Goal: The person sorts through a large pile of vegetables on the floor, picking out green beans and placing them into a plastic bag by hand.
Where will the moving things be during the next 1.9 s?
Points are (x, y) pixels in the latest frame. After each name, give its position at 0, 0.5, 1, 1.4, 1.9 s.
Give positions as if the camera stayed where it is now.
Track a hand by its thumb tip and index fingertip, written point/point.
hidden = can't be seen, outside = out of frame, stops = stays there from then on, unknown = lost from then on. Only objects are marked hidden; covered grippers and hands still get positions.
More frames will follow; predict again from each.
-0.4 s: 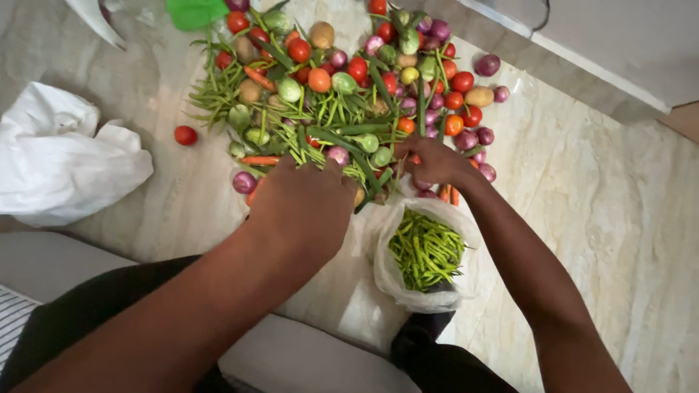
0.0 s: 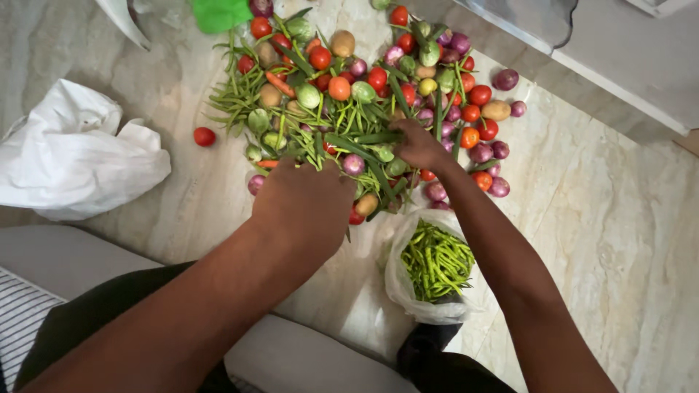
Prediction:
single green bean: hidden hidden hidden (381, 112) (405, 128)
left hand: (331, 211)/(336, 194) (347, 211)/(350, 198) (357, 211)/(357, 201) (350, 216)/(350, 205) (351, 215)/(351, 200)
right hand: (395, 151)/(391, 127) (385, 147)/(383, 122) (383, 145)/(384, 114) (367, 149)/(375, 111) (404, 142)/(419, 157)

